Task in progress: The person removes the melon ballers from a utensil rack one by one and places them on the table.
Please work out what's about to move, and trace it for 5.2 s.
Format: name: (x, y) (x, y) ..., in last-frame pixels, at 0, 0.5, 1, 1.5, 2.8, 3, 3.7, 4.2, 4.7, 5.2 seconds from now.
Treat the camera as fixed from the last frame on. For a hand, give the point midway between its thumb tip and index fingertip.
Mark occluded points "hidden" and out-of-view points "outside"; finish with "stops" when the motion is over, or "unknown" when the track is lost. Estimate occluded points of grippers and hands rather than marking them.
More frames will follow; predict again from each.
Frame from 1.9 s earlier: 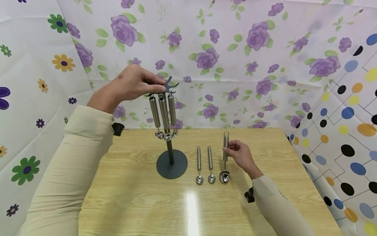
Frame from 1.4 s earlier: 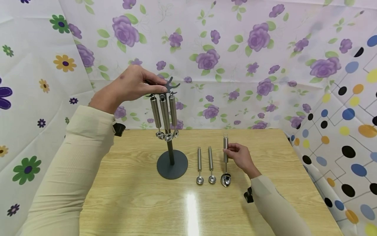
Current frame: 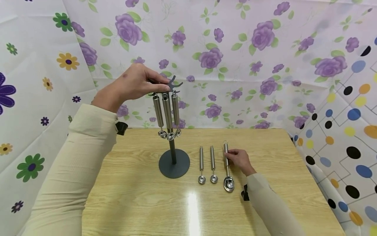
small oval steel melon baller: (176, 115) (176, 115) (176, 115) (176, 115) (176, 115) (176, 115) (176, 115) (176, 115) (179, 114) (183, 111)
right hand: (223, 152) (221, 153) (221, 154) (221, 154) (220, 136) (218, 132) (204, 115) (188, 110) (175, 110) (179, 109)

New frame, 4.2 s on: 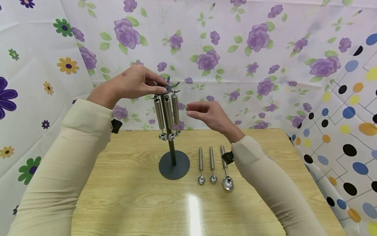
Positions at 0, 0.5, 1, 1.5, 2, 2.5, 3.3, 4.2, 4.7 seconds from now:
small oval steel melon baller: (176, 115) (177, 114) (181, 112) (194, 113) (209, 119) (222, 123) (235, 130) (245, 137) (248, 143)
right hand: (186, 111) (173, 111) (177, 110) (190, 113) (205, 118) (217, 122) (229, 128) (240, 134) (242, 139)

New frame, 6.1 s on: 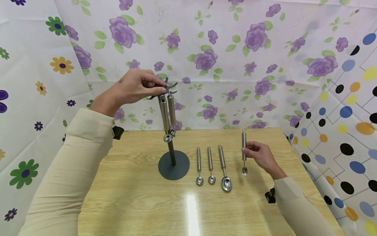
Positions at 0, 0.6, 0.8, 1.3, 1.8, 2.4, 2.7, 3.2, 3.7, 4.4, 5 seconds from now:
small oval steel melon baller: (244, 152) (243, 155) (242, 158) (237, 160) (236, 162) (234, 164) (232, 164) (232, 163) (233, 163) (236, 168) (236, 168)
right hand: (239, 146) (238, 149) (237, 150) (235, 152) (233, 155) (231, 158) (230, 158) (230, 158) (230, 158) (235, 154) (229, 147)

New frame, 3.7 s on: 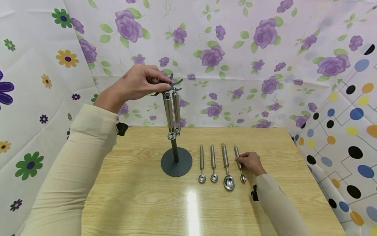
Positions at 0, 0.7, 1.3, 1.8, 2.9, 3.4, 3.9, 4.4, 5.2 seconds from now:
small oval steel melon baller: (240, 164) (248, 173) stops
right hand: (234, 158) (239, 153) (233, 146) (225, 140) (203, 123) (192, 116) (181, 111) (174, 112) (179, 113)

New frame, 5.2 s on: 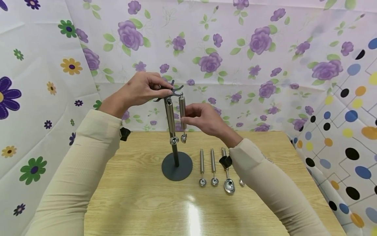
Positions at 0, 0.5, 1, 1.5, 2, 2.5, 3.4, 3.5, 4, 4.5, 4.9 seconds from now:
round steel melon baller: (183, 119) (193, 120) (203, 124) (211, 130) (218, 134) (226, 137) (236, 142) (237, 142) (243, 146) (248, 149) (251, 153)
right hand: (179, 117) (189, 119) (199, 124) (206, 128) (213, 131) (221, 135) (231, 139) (232, 139) (237, 142) (242, 145) (246, 148)

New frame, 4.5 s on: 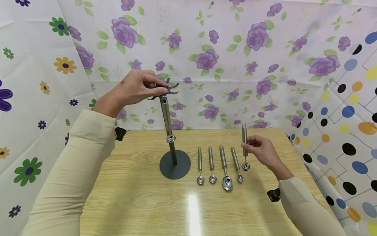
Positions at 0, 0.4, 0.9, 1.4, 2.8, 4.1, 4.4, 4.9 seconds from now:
round steel melon baller: (245, 147) (249, 151) (251, 155) (251, 159) (249, 164) stops
right hand: (239, 143) (243, 145) (246, 149) (245, 152) (243, 157) stops

